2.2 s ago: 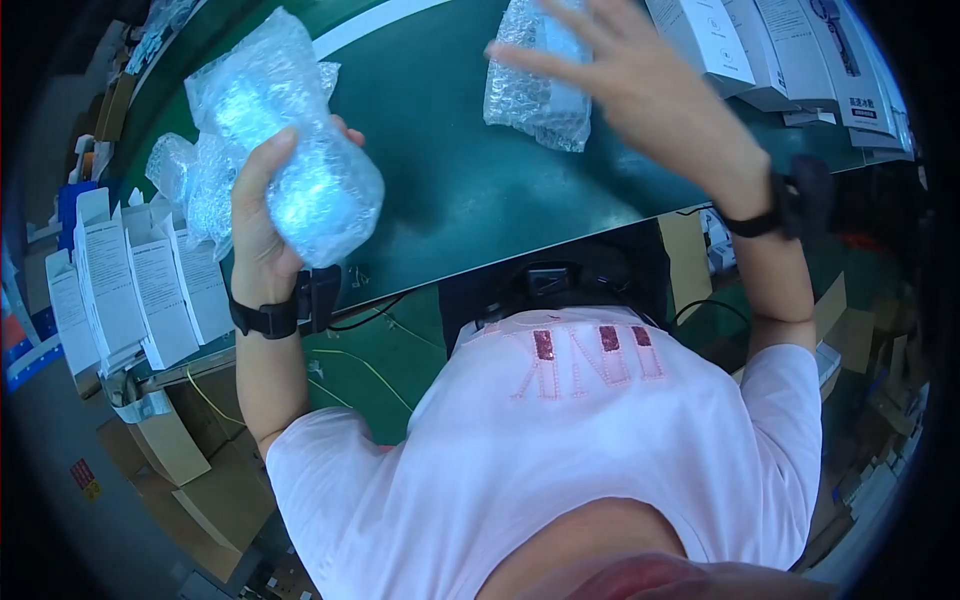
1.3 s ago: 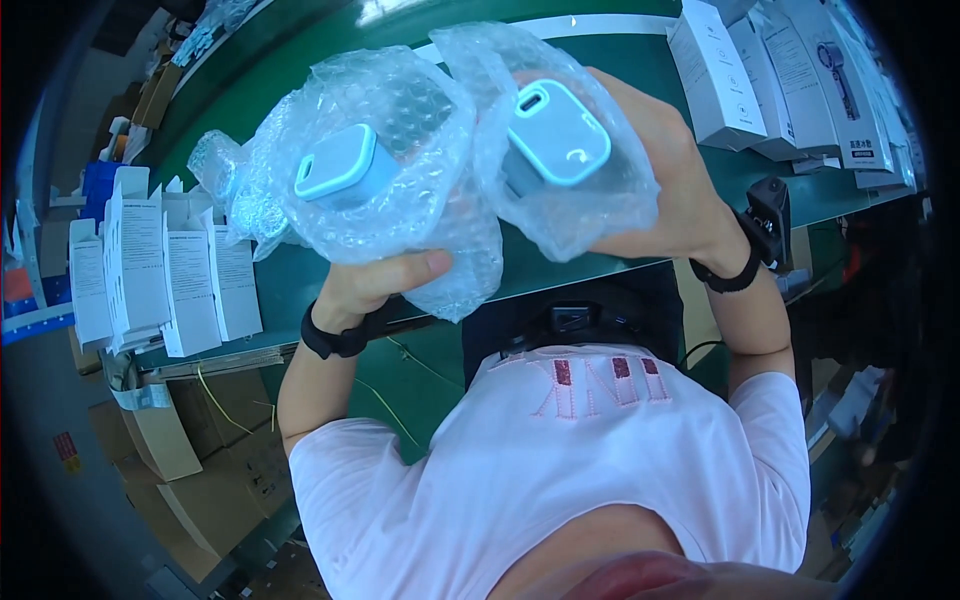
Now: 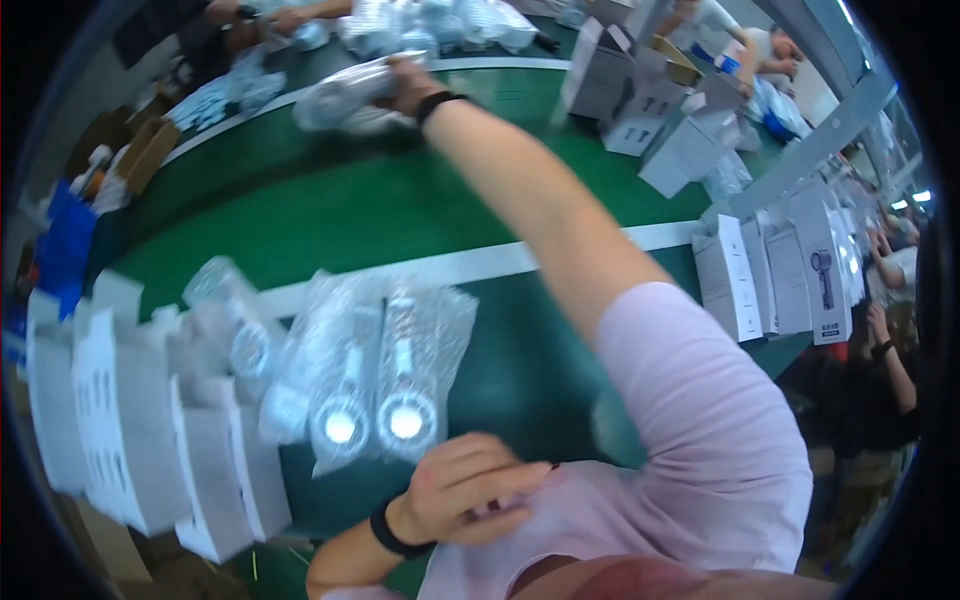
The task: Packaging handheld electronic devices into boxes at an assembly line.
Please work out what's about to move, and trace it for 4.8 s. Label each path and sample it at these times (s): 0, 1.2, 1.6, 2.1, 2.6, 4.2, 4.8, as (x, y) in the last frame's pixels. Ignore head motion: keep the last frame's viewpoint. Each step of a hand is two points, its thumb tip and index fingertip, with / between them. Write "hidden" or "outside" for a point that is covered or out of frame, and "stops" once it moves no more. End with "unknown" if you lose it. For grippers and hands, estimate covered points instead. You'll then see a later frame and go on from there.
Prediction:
bubble-wrapped blue handheld fan: (363, 114) (393, 119) stops
pair of open white fan boxes: (622, 87) (528, 81) (579, 404) (552, 131) (78, 410) (83, 494) hidden
pair of open white fan boxes: (690, 142) (690, 142) (690, 142) (690, 142) (690, 142) (35, 217) (49, 426)
pair of bubble-wrapped fans: (730, 172) (730, 172) (730, 172) (730, 172) (730, 172) (730, 172) (606, 165)
left hand: (532, 507)/(538, 464) outside/(326, 423) (574, 473)/(542, 379) outside/(191, 582) unknown
right hand: (367, 77)/(373, 62) (521, 69)/(529, 54) (636, 431)/(627, 375) (666, 42)/(600, 39) (45, 283)/(61, 251) unknown

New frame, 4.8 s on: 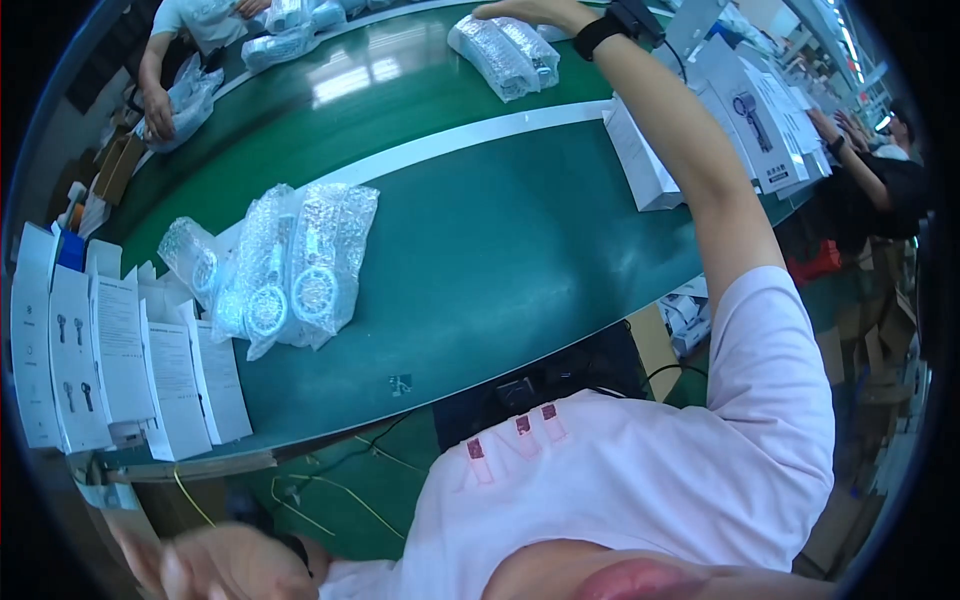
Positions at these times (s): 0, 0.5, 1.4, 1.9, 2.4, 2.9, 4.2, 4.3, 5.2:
pair of bubble-wrapped fans: (506, 54) (468, 68) (377, 37) (377, 37) (377, 37) (377, 37) (377, 37) (377, 37) hidden
bubble-wrapped blue handheld fan: hidden (551, 29) (551, 29) (461, 53) (428, 276) (444, 248) (655, 215) (664, 235) (662, 221)
white fan box: (641, 156) (641, 156) (641, 156) (641, 156) (641, 156) (641, 156) (637, 140) (624, 140) (451, 103)
left hand: outside/(204, 591) (512, 205)/(484, 88) (471, 376)/(445, 341) (426, 359)/(377, 304) (379, 381)/(420, 309) (462, 345)/(402, 285) (577, 98)/(537, 117) (549, 88)/(526, 130) (538, 146)/(578, 109)
right hand: (486, 21)/outside (461, 72)/(487, 29) outside (468, 94)/(434, 95) (533, 427)/(490, 420) (504, 342)/(447, 342) (647, 189)/(666, 153) (659, 198)/(672, 151) (709, 162)/(692, 144)

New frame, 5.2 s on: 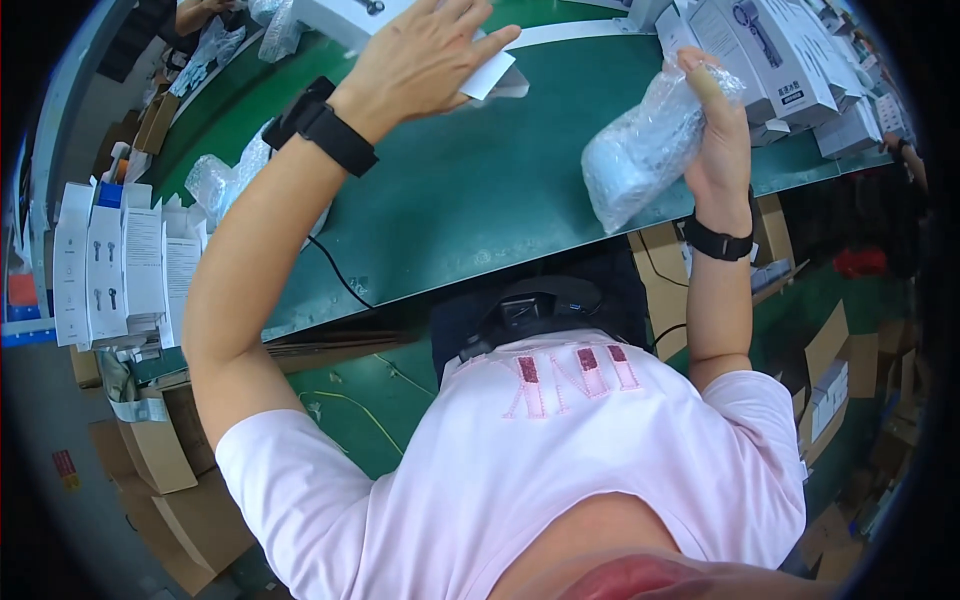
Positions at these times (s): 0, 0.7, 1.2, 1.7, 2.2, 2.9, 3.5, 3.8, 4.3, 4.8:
bubble-wrapped blue handheld fan: (657, 147) (530, 20) (416, 165) (411, 179) (398, 198) (440, 159) hidden hidden hidden hidden
white fan box: (398, 33) (465, 154) (443, 181) (435, 188) (428, 199) (447, 175) (427, 196) (435, 206) (414, 197) (760, 220)
white fan box: outside outside outside outside outside outside outside outside outside (423, 10)
left hand: (484, 60)/(522, 19) (386, 81)/(427, 62) (355, 131)/(395, 99) (416, 195)/(372, 122) (381, 179)/(354, 132) (438, 230)/(400, 157) (439, 223)/(364, 131) (438, 231)/(391, 151) (387, 240)/(357, 144) (391, 34)/outside

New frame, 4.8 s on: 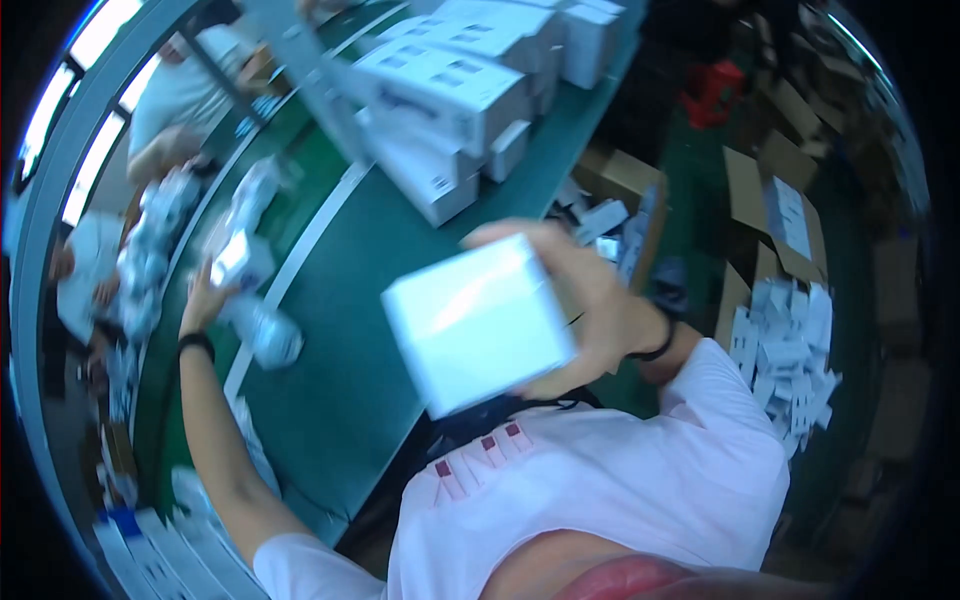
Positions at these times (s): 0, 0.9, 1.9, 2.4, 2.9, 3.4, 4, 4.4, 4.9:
white fan box: (480, 322) (618, 60) hidden hidden hidden (601, 38) (601, 38) hidden hidden
white fan box: (240, 262) (247, 271) (263, 243) (306, 203) (591, 239) (590, 83) (597, 76) stops
bubble-wrapped blue handheld fan: (255, 190) (255, 190) (255, 190) (225, 251) (289, 269) (320, 297) (354, 300) (352, 270) (303, 282)
left hand: (234, 291)/(206, 255) (248, 298)/(226, 257) (203, 260)/(184, 246) (257, 257)/(243, 248) (281, 297)/(271, 266) (280, 294)/(263, 262) (336, 265)/(309, 253) (308, 261)/(295, 275) (362, 317)/(324, 268)
right hand: (517, 378)/(483, 237) (606, 77)/(630, 57) (291, 249)/(276, 203) (335, 206)/(327, 213) (608, 215)/(647, 93) (580, 100)/(647, 61) (591, 115)/(630, 79) (324, 221)/(311, 175) (334, 326)/(298, 325)

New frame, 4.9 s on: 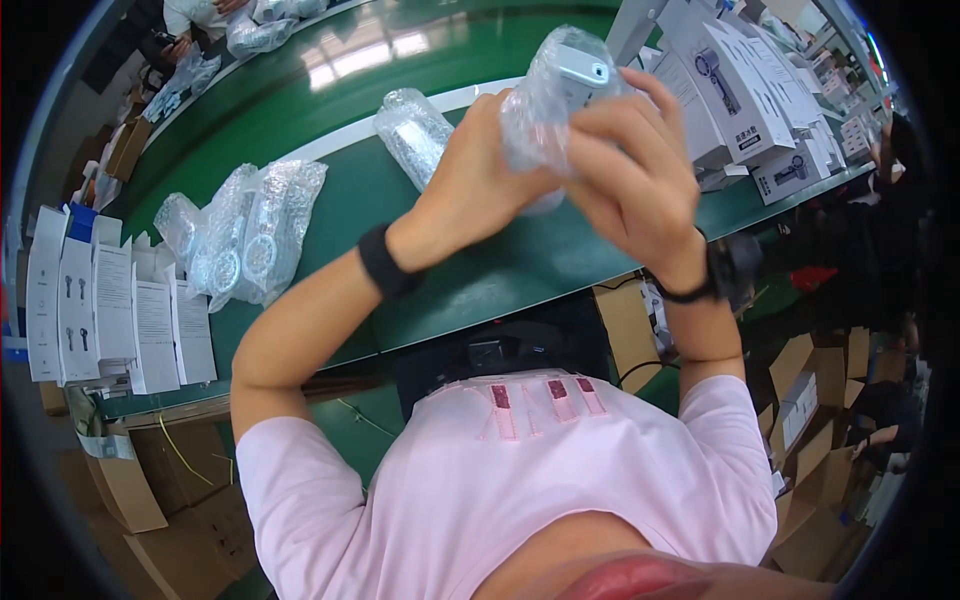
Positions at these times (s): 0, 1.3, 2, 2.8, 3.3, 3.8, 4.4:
bubble-wrapped blue handheld fan: (415, 135) (415, 135) (449, 180) (647, 227) (772, 185) (776, 268) (788, 226)
bubble-wrapped blue handheld fan: (555, 108) (395, 252) (328, 257) stops
white fan box: (732, 90) (732, 90) (732, 90) (732, 90) (734, 91) (483, 91) (436, 238)
left hand: (558, 182)/(550, 114) (405, 289)/(396, 263) (530, 260)/(485, 177) (509, 252)/(489, 157) (728, 41)/(667, 55) (512, 67)/(569, 79) (518, 170)/(607, 209)
right hand: (563, 168)/(556, 137) (493, 88)/(502, 61) (454, 258)/(448, 229) (635, 169)/(619, 124) (734, 138)/(771, 139) (717, 256)/(730, 172) (841, 197)/(838, 170)

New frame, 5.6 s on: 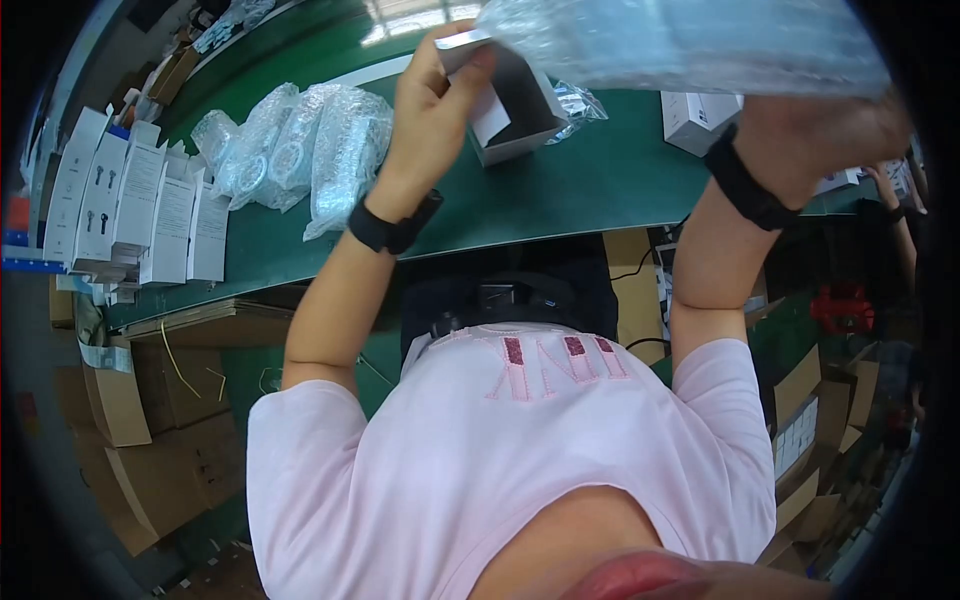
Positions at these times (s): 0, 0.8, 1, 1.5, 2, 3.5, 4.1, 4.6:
bubble-wrapped blue handheld fan: (682, 42) (604, 70) (571, 62) (513, 66) (457, 129) (469, 109) hidden hidden
white fan box: (507, 102) (497, 119) (478, 115) (487, 149) (457, 141) (473, 121) (467, 147) (466, 151)
small plastic accessory packet: (578, 109) (578, 109) (578, 109) (578, 109) (578, 109) (486, 89) hidden hidden
left hand: (488, 61)/(480, 34) (447, 72)/(479, 55) (414, 71)/(453, 49) (422, 59)/(454, 63) (393, 110)/(405, 67) (449, 154)/(413, 88) (454, 173)/(418, 97) (453, 176)/(428, 93)

